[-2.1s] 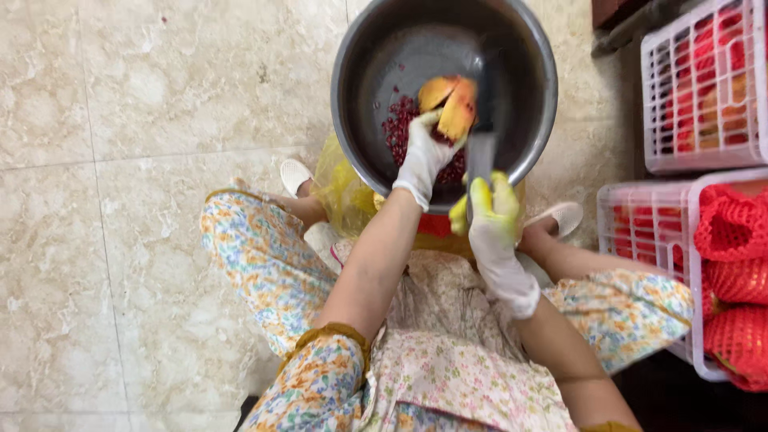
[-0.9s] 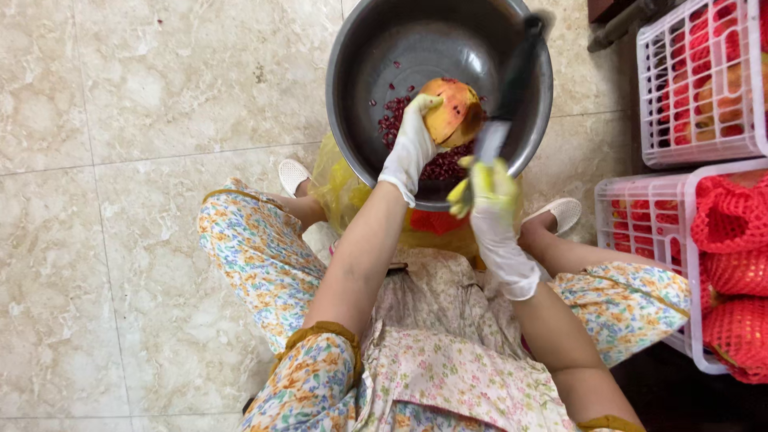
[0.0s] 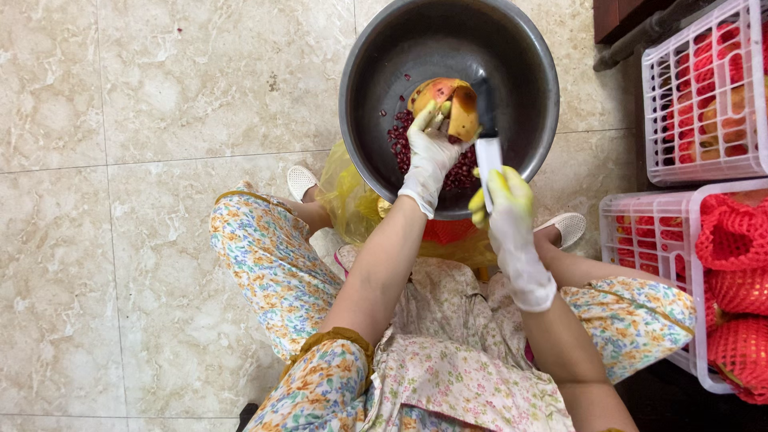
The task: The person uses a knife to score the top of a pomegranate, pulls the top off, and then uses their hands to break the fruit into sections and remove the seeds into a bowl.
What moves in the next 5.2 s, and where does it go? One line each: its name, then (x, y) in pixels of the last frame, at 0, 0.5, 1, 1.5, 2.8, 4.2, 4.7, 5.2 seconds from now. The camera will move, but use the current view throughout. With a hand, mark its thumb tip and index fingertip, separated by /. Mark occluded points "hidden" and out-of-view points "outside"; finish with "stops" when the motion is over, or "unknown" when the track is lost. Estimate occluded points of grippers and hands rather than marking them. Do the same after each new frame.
pomegranate: (445, 108) (439, 113) (436, 107) (441, 103) (469, 85) (454, 109) (456, 130) (462, 124)
black-handled knife: (487, 139) (452, 169) (471, 171) (484, 158) (513, 147) (506, 160) (513, 152) (522, 142)
left hand: (427, 108)/(445, 107) (430, 107)/(445, 101) (427, 104)/(443, 99) (427, 109)/(442, 106) (454, 59)/(448, 58) (436, 90)/(437, 73) (434, 138)/(429, 98) (440, 117)/(451, 85)
right hand: (486, 178)/(470, 179) (467, 203)/(457, 203) (470, 212)/(460, 213) (474, 209)/(461, 210) (523, 186)/(508, 184) (512, 179)/(501, 183) (504, 177)/(493, 175) (490, 180)/(474, 180)

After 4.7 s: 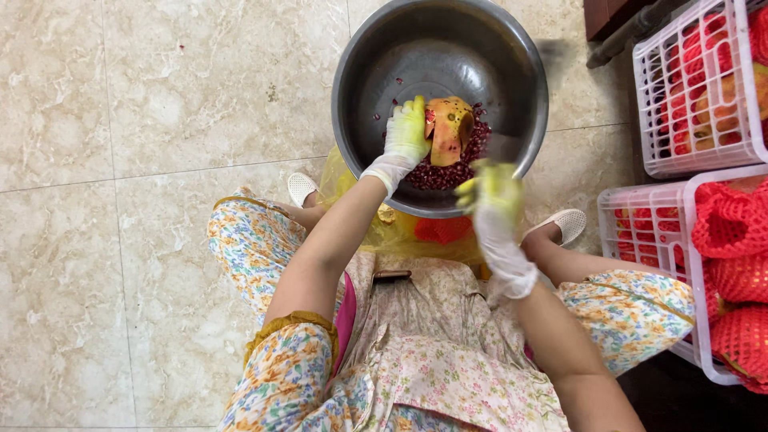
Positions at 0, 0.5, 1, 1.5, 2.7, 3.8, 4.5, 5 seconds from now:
pomegranate: (446, 128) (450, 121) (430, 100) (447, 121) (437, 126) (421, 103) stops
black-handled knife: (492, 139) (496, 128) (486, 148) (472, 132) stops
left hand: (426, 138)/(419, 99) (429, 116)/(438, 84) (418, 119)/(422, 112) (436, 135)/(444, 125) (420, 121)/(428, 127) (401, 106)/(419, 105) (400, 108)/(426, 109) (401, 106)/(428, 108)
right hand: (490, 168)/(480, 167) (477, 171)/(462, 173) (499, 168)/(493, 176) (479, 118)/(490, 98) (463, 138)/(466, 124) (444, 166)/(441, 151) (432, 175)/(441, 168) (451, 152)/(448, 146)

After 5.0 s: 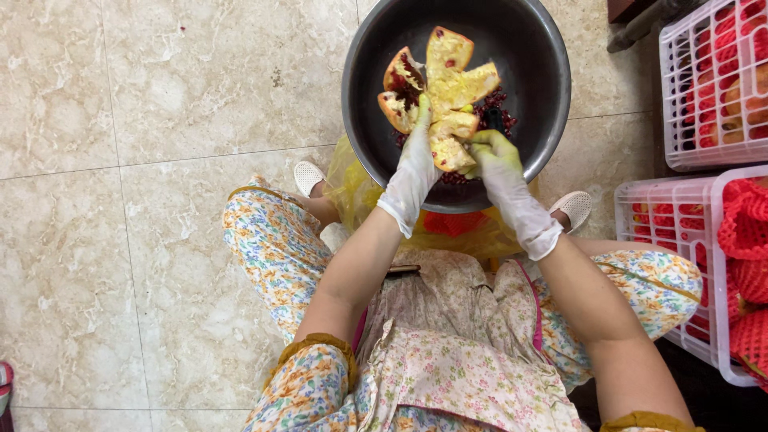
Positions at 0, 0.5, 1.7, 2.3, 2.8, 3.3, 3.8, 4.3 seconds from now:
pomegranate: (442, 98) (456, 138) (436, 151) (432, 99) (430, 89) (429, 88) (450, 113) (463, 180)
left hand: (420, 96)/(448, 98) (439, 136)/(450, 136) (423, 140)/(435, 142) (408, 103)/(432, 106) (408, 100)/(441, 102) (410, 102)/(432, 99) (418, 102)/(449, 111) (465, 163)/(467, 164)
right hand: (471, 146)/(468, 139) (502, 108)/(504, 83) (475, 134)/(477, 112) (498, 122)/(502, 112) (444, 172)/(447, 155) (445, 163)/(449, 146) (460, 160)/(468, 152) (473, 116)/(467, 112)

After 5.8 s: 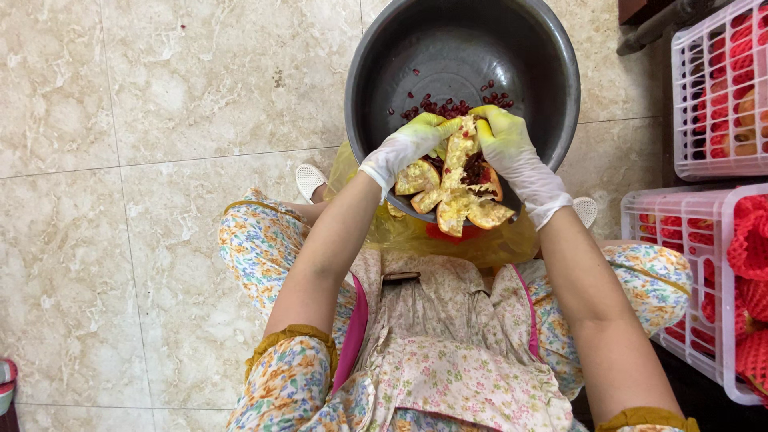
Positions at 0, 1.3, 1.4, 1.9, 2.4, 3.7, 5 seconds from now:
pomegranate: (458, 178) (463, 190) (464, 191) (465, 192) (464, 184) (447, 161) (434, 163)
left hand: (459, 127)/(456, 134) (466, 142)/(467, 123) (468, 147)/(466, 128) (451, 122)/(445, 128) (464, 174)/(464, 177) (440, 138)/(453, 140) (426, 129)/(443, 132)
right hand: (476, 123)/(472, 110) (473, 139)/(472, 127) (474, 140)/(470, 128) (477, 146)/(471, 134) (474, 124)/(469, 117) (491, 113)/(478, 113) (466, 150)/(456, 144)

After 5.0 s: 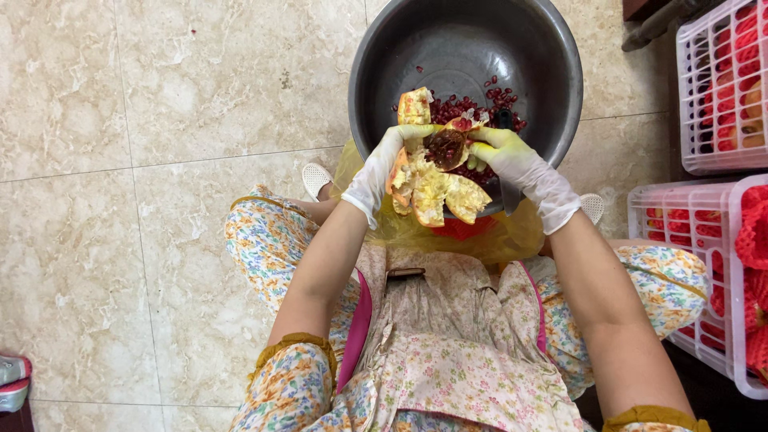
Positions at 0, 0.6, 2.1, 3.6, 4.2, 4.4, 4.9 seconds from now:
pomegranate: (437, 162) (438, 162) (456, 170) (424, 164) (422, 162) (421, 146) (422, 134)
left hand: (429, 128)/(446, 131) (429, 130)/(444, 133) (452, 140)/(464, 138) (422, 130)/(442, 133) (426, 130)/(448, 130) (425, 119)/(440, 114) (434, 107)/(447, 97)
right hand: (469, 149)/(458, 143) (471, 146)/(471, 148) (485, 120)/(478, 125) (482, 120)/(474, 111) (498, 108)/(486, 102) (481, 121)/(482, 98) (438, 156)/(436, 146)

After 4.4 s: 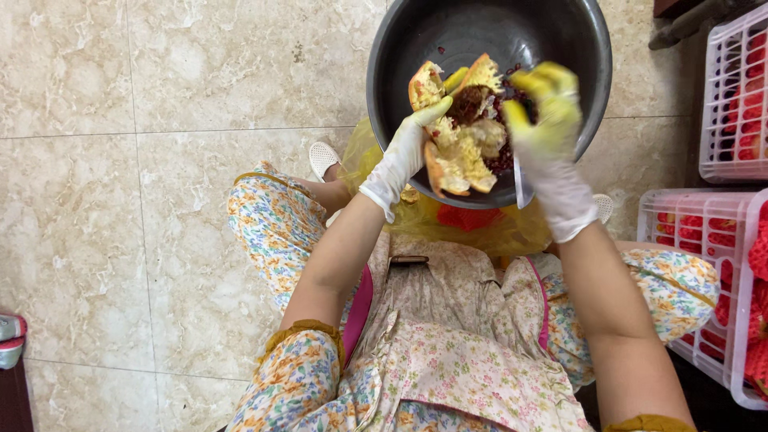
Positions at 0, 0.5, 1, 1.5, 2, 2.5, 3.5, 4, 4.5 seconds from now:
pomegranate: (457, 126) (465, 112) (381, 135) (403, 191) (397, 199) stops
yellow plastic bag: (446, 222) (446, 222) (446, 222) (446, 222) (430, 213) (420, 215) stops
left hand: (445, 102)/(460, 98) (456, 90)/(469, 81) (369, 117)/(389, 103) (385, 187)/(401, 184) (371, 207)/(364, 207) (366, 230)/(376, 200) (450, 107)/(450, 105) (443, 129)/(444, 127) (453, 154)/(459, 151)
right hand: (506, 108)/(510, 83) (457, 142)/(456, 131) (538, 105)/(548, 89) (526, 136)/(521, 126) (478, 219)/(475, 212) (497, 247)/(492, 235) (510, 116)/(506, 109) (508, 108)/(505, 108) (468, 125)/(471, 114)

